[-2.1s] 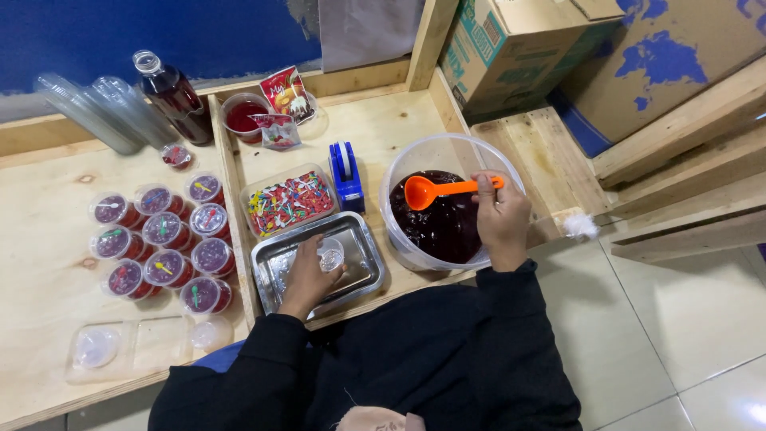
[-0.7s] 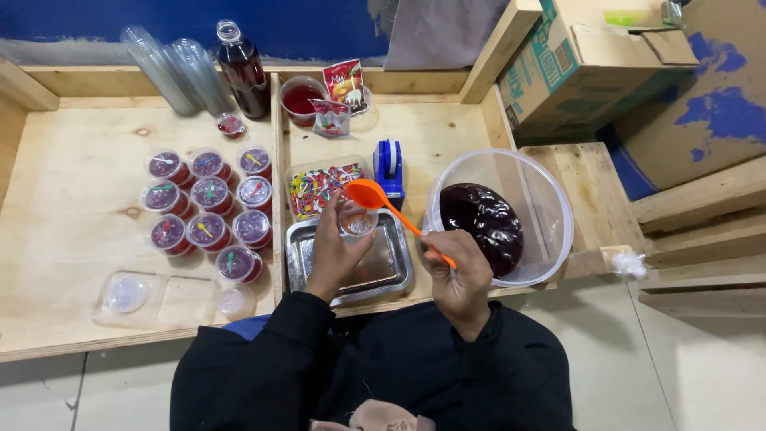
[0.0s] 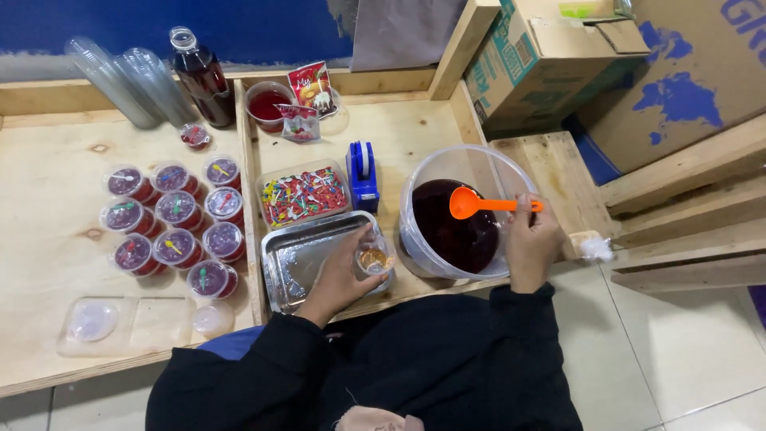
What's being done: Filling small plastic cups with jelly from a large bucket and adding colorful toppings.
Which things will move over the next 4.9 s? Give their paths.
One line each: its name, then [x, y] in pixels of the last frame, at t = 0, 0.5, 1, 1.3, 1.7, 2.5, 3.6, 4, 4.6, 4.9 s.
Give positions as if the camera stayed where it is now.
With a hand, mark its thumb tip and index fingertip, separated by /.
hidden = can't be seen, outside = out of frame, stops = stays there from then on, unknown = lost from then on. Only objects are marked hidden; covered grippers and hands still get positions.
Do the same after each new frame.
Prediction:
orange plastic ladle: [494, 205] [492, 206] [499, 200] [429, 213] [396, 223] [479, 198] [481, 205] [512, 199] [426, 219] [416, 219]
small clear plastic cup: [372, 259] [373, 260] [355, 241] [348, 237] [345, 236] [352, 241] [358, 250] [357, 248] stops
left hand: [385, 280]/[371, 223] [385, 280]/[373, 226] [369, 260]/[345, 211] [368, 255]/[338, 206] [364, 252]/[333, 205] [367, 258]/[347, 213] [370, 269]/[357, 223] [369, 266]/[355, 220] [371, 264]/[350, 215] [370, 263]/[348, 215]
right hand: [524, 196]/[518, 200] [520, 198]/[516, 203] [567, 205]/[552, 205] [488, 212]/[474, 213] [439, 229]/[428, 225] [543, 203]/[531, 205] [510, 200]/[507, 200] [574, 204]/[562, 204] [482, 209]/[470, 211] [463, 211]/[451, 213]

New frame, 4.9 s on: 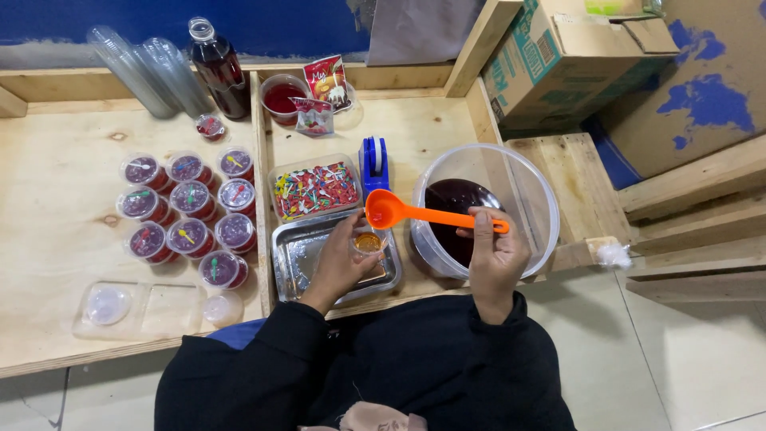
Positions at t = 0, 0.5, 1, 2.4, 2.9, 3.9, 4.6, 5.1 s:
orange plastic ladle: [434, 217] [423, 221] [413, 222] [521, 202] [501, 213] [531, 206] [409, 223] [516, 202]
left hand: [384, 259]/[363, 210] [383, 258]/[361, 210] [382, 256]/[358, 212] [382, 270]/[374, 226] [385, 271]/[378, 229] [384, 269]/[375, 227] [377, 250]/[350, 200] [388, 260]/[364, 205]
right hand: [484, 210]/[471, 211] [461, 218]/[451, 216] [448, 226]/[438, 224] [555, 196]/[550, 198] [542, 202]/[534, 203] [595, 207]/[580, 206] [437, 241]/[434, 234] [590, 213]/[575, 215]

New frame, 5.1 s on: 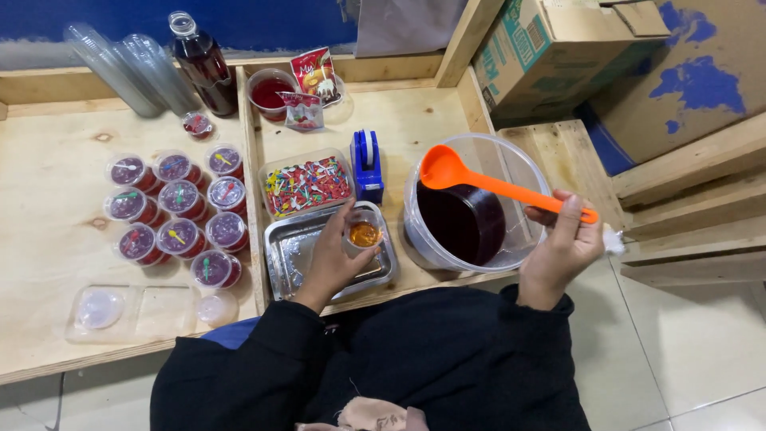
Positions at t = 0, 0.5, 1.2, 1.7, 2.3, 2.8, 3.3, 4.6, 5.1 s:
orange plastic ladle: [504, 189] [502, 202] [527, 191] [424, 202] [425, 199] [504, 202] [492, 204] [379, 217] [496, 195]
small clear plastic cup: [363, 231] [383, 257] [357, 231] [341, 222] [342, 222] [381, 254] [378, 254] [335, 220] [355, 236]
left hand: [379, 253]/[353, 198] [393, 279]/[382, 222] [375, 253]/[350, 198] [363, 242]/[331, 192] [359, 240]/[323, 191] [392, 275]/[379, 218] [389, 275]/[377, 219] [354, 236]/[315, 193] [369, 253]/[345, 204]
right hand: [577, 198]/[563, 200] [532, 192]/[529, 198] [587, 195]/[573, 195] [494, 209]/[484, 208] [487, 210]/[476, 203] [541, 191]/[535, 197] [524, 190]/[523, 200] [413, 231]/[409, 225] [549, 194]/[536, 195]

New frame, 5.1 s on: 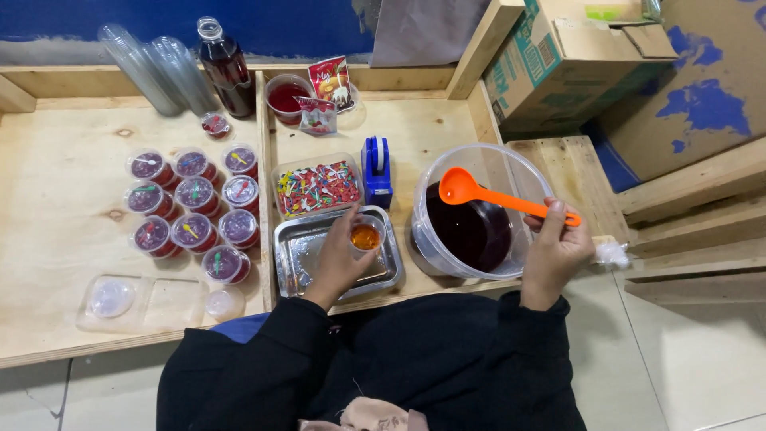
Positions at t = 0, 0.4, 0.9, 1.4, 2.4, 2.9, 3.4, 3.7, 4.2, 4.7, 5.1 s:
orange plastic ladle: [506, 201] [493, 215] [500, 216] [521, 204] [403, 221] [515, 198] [495, 213] [493, 217] [525, 206] [498, 205] [441, 214]
small clear plastic cup: [365, 236] [379, 257] [375, 251] [371, 242] [356, 230] [368, 238] [378, 251] [378, 251] [373, 245] stops
left hand: [378, 253]/[356, 204] [389, 276]/[381, 224] [384, 270]/[374, 220] [381, 262]/[367, 213] [372, 248]/[344, 200] [380, 258]/[362, 208] [386, 271]/[377, 219] [386, 272]/[377, 219] [382, 266]/[369, 215] [383, 263]/[366, 212] [384, 259]/[365, 211]
right hand: [559, 202]/[547, 203] [523, 204]/[522, 208] [533, 205]/[531, 211] [580, 207]/[567, 205] [437, 230]/[431, 226] [571, 207]/[560, 207] [522, 202]/[520, 205] [524, 204]/[521, 209] [578, 206]/[567, 208] [565, 211]/[552, 210] [493, 214]/[482, 213]

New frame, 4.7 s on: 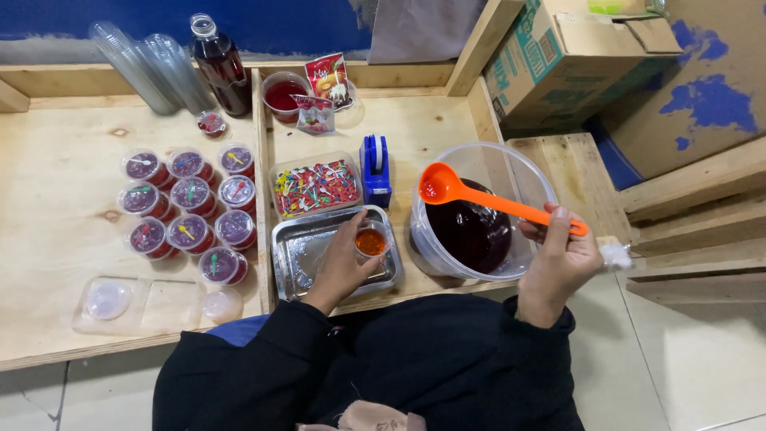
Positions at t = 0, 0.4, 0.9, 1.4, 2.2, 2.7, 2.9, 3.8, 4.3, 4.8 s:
orange plastic ladle: [498, 204] [439, 213] [415, 221] [498, 199] [501, 219] [517, 218] [532, 212] [495, 211] [505, 210] [447, 214]
left hand: [382, 262]/[365, 210] [382, 258]/[363, 209] [380, 256]/[360, 210] [382, 260]/[363, 209] [388, 272]/[379, 219] [387, 272]/[379, 219] [388, 273]/[378, 220] [390, 272]/[380, 225] [385, 260]/[368, 210] [376, 249]/[354, 199]
right hand: [566, 210]/[553, 209] [492, 213]/[481, 211] [451, 226]/[444, 226] [576, 213]/[562, 215] [531, 206]/[531, 211] [556, 209]/[553, 214] [580, 208]/[571, 212] [549, 209]/[536, 207] [562, 212]/[551, 211] [506, 222]/[497, 220]

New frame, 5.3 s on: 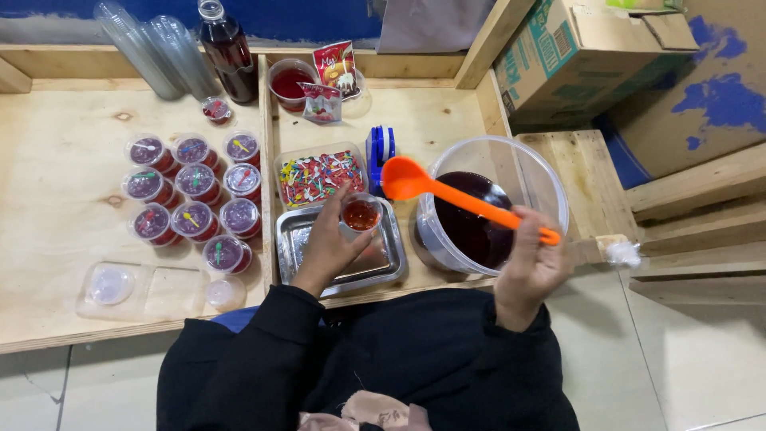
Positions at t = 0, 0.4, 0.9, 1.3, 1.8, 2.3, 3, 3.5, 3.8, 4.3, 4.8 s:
orange plastic ladle: [466, 201] [529, 208] [512, 212] [542, 206] [504, 200] [410, 210] [512, 208] [515, 211] [547, 206] [475, 217] [414, 248]
small clear plastic cup: [360, 214] [381, 233] [390, 249] [378, 231] [363, 222] [354, 215] [379, 237] [380, 240] [376, 239] [363, 238] [346, 241]
left hand: [374, 235]/[349, 181] [390, 256]/[376, 198] [396, 272]/[392, 213] [387, 254]/[373, 197] [376, 241]/[350, 185] [370, 234]/[340, 179] [387, 258]/[374, 199] [387, 261]/[374, 203] [384, 260]/[369, 204] [374, 258]/[353, 203] [363, 260]/[333, 207]
right hand: [532, 217]/[522, 211] [570, 203]/[563, 208] [543, 203]/[546, 207] [598, 204]/[586, 207] [579, 209]/[568, 207] [446, 232]/[443, 226] [544, 200]/[544, 207] [556, 203]/[551, 211] [610, 210]/[602, 209] [538, 221]/[524, 217] [460, 257]/[452, 251]

